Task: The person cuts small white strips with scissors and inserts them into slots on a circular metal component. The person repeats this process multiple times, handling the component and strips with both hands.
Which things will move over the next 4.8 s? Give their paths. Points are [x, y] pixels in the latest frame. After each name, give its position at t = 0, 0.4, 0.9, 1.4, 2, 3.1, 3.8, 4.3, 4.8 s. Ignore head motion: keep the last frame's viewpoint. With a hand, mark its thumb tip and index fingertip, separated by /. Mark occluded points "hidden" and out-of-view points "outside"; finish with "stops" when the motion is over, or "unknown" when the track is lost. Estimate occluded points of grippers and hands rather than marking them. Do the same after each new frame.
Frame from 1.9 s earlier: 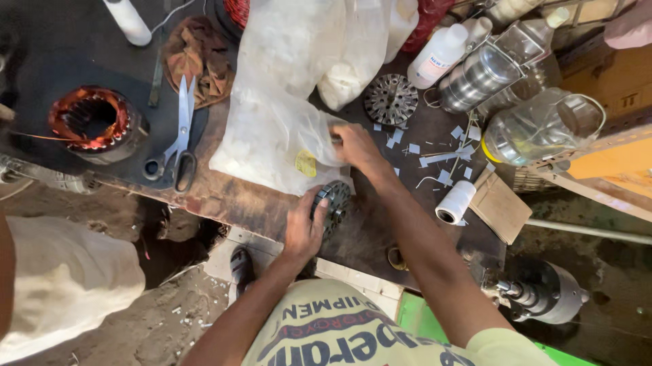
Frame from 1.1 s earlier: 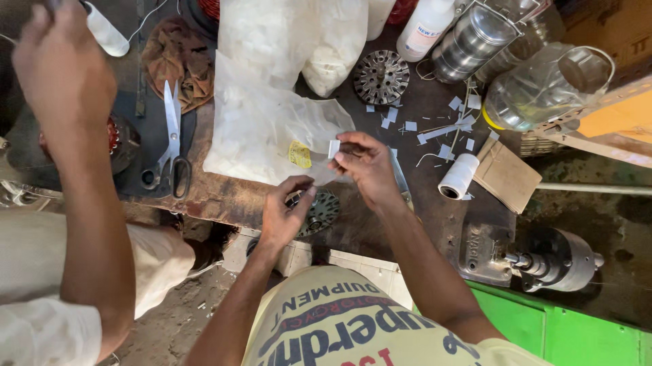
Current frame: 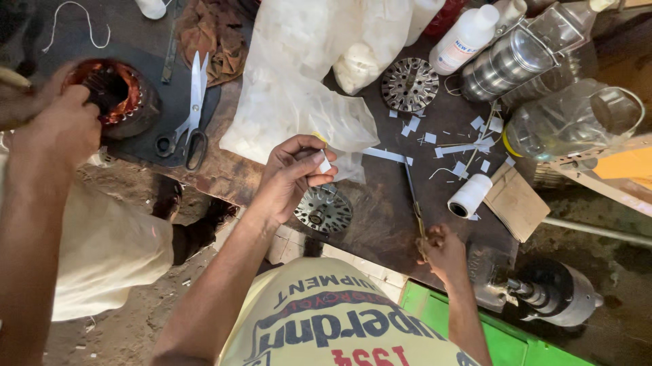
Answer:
brass-handled scissors: [418, 213] [383, 239] [376, 231] [372, 229] [372, 230] [415, 209] stops
small white strip: [323, 164] [344, 160] [340, 165] [337, 161] [339, 161] [366, 223] [339, 200] [340, 192] [326, 188]
left hand: [319, 155]/[322, 146] [339, 150]/[346, 143] [342, 168]/[342, 155] [341, 166]/[339, 154] [342, 167]/[342, 154] [363, 228]/[376, 214] [317, 194]/[322, 177] [322, 193]/[334, 187] [327, 191]/[329, 165]
right hand: [415, 240]/[424, 233] [436, 262]/[393, 278] [430, 247]/[389, 268] [421, 251]/[386, 267] [402, 262]/[388, 268] [375, 216]/[373, 201] [342, 211]/[345, 203] [345, 194]/[346, 196] [339, 189]/[342, 191]

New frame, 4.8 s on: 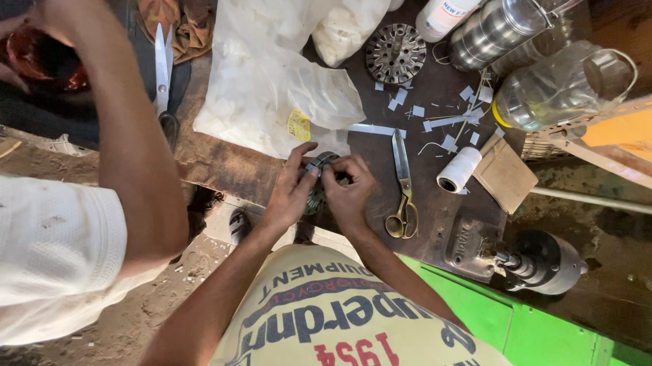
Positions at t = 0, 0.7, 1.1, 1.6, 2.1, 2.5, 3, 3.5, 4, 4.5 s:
brass-handled scissors: [404, 186] [404, 186] [404, 186] [404, 186] [404, 186] [404, 186] [404, 186] [404, 186] [410, 194] [376, 212]
small white strip: hidden hidden hidden hidden hidden hidden [351, 89] [325, 147] [327, 136] [332, 136]
left hand: [315, 171]/[315, 144] [318, 173]/[315, 144] [307, 175]/[306, 148] [319, 176]/[307, 148] [315, 179]/[302, 151] [315, 180]/[314, 165] [321, 168]/[318, 150] [320, 146]/[318, 126] [322, 127]/[328, 115] [328, 127]/[338, 123]
right hand: [327, 168]/[330, 170] [328, 171]/[342, 153] [320, 173]/[324, 153] [348, 130]/[346, 127] [308, 112]/[300, 86] [321, 90]/[315, 79] [358, 93]/[357, 84] [374, 181]/[375, 171] [419, 210]/[414, 227] [428, 228]/[387, 245]

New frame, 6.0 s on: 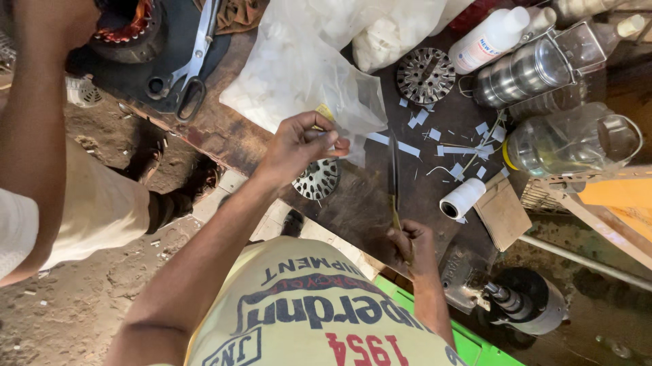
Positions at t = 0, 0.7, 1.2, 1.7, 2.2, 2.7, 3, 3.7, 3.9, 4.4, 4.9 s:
round slotted metal stator: [315, 177] [315, 177] [323, 169] [321, 169] [323, 171] [322, 167] [322, 166] [320, 164] [320, 162] [327, 165] [323, 174]
brass-handled scissors: [395, 208] [413, 201] [413, 201] [413, 201] [413, 201] [413, 201] [413, 201] [413, 201] [413, 201] [413, 201] [407, 203]
small white strip: [337, 140] [371, 207] [338, 185] [327, 156] hidden hidden hidden hidden hidden hidden hidden
small white strip: hidden hidden hidden hidden hidden hidden hidden hidden hidden [368, 113] [300, 148]
left hand: [338, 132]/[339, 131] [340, 163]/[349, 145] [317, 150]/[320, 140] [306, 157]/[319, 150] [316, 154]/[318, 138] [321, 155]/[320, 141] [319, 156]/[318, 142] [320, 162]/[307, 146] [317, 163]/[306, 149] [314, 160]/[297, 127] [303, 149]/[292, 153]
right hand: [388, 229]/[386, 234] [375, 207]/[380, 198] [338, 197]/[342, 186] [329, 161]/[330, 160] [323, 162]/[327, 165] [330, 168]/[333, 162] [329, 163]/[346, 143] [349, 117]/[339, 96] [341, 109]/[332, 98] [371, 114]/[375, 103] [391, 211]/[399, 199]

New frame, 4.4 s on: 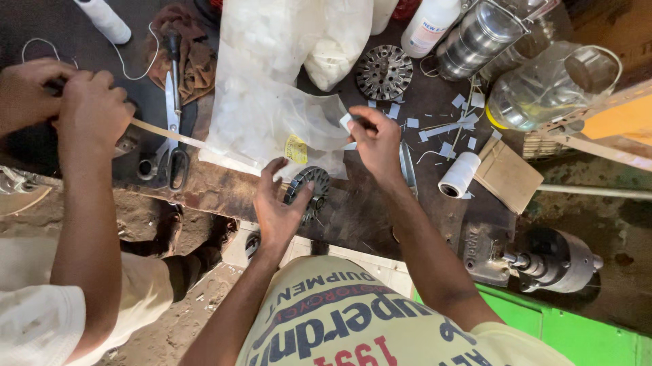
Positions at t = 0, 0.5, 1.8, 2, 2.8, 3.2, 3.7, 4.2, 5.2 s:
brass-handled scissors: [410, 178] [410, 194] [372, 233] [367, 234] [361, 236] [365, 229] [390, 189] stops
small white strip: [346, 122] [290, 177] [321, 165] [322, 167] [323, 167] [328, 163] [330, 173] [331, 180] [319, 179]
left hand: [308, 183]/[282, 159] [293, 177]/[283, 184] [324, 172]/[325, 157] [326, 173]/[324, 158] [330, 171]/[327, 158] [328, 163]/[327, 154] [354, 238]/[356, 233] [304, 180]/[304, 169] [311, 183]/[306, 164]
right hand: [349, 122]/[349, 110] [399, 205]/[404, 191] [428, 240]/[387, 265] [424, 243]/[385, 265] [398, 261]/[389, 266] [393, 258]/[393, 260] [373, 228]/[357, 210] [336, 194]/[337, 183] [325, 186]/[326, 180]

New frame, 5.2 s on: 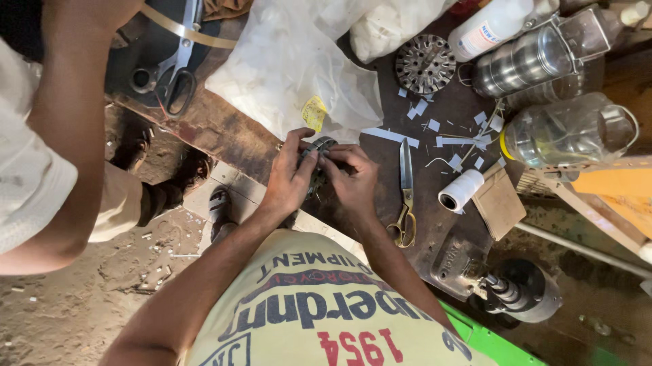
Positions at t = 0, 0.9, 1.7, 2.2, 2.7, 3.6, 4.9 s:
round slotted metal stator: [319, 163] [325, 163] [335, 172] stops
brass-handled scissors: [406, 196] [406, 196] [406, 196] [406, 196] [406, 196] [407, 198] [360, 219]
small white strip: hidden hidden hidden hidden [341, 131] [322, 125] [341, 137]
left hand: [312, 154]/[311, 133] [307, 148]/[300, 129] [243, 122]/[238, 106] [235, 137]/[231, 121] [335, 145]/[336, 124] [327, 129]/[330, 116] [346, 144]/[346, 132]
right hand: [324, 162]/[327, 156] [332, 98]/[322, 82] [326, 104]/[322, 91] [325, 106]/[324, 99] [355, 136]/[353, 137] [404, 213]/[398, 226] [399, 245]/[358, 250]

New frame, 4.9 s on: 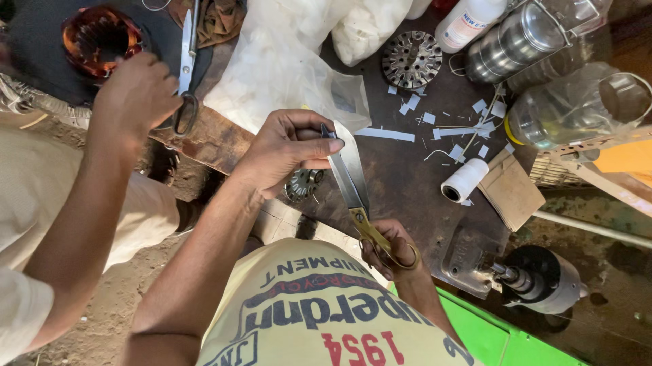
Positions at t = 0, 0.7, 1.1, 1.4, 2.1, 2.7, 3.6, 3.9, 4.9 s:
round slotted metal stator: [304, 181] [304, 181] [304, 181] [304, 181] [308, 169] [306, 169] [306, 172] [307, 164] [309, 167]
brass-handled scissors: [360, 217] [360, 219] [401, 205] [402, 190] stops
small white strip: [332, 138] [337, 140] [350, 181] [359, 208] [315, 165] [313, 159] hidden hidden hidden
left hand: [337, 145]/[337, 133] [340, 146]/[341, 136] [318, 150]/[317, 147] [348, 219]/[351, 213] [296, 163]/[302, 150] [301, 164]/[301, 140] [304, 167]/[297, 140] [317, 165]/[303, 142] [311, 164]/[301, 148]
right hand: [406, 242]/[368, 250] [373, 255]/[373, 254] [391, 227]/[397, 223] [357, 209]/[348, 195] [318, 175]/[321, 166] [320, 160]/[323, 164] [335, 147]/[339, 135] [327, 107]/[322, 92] [342, 90]/[337, 77]

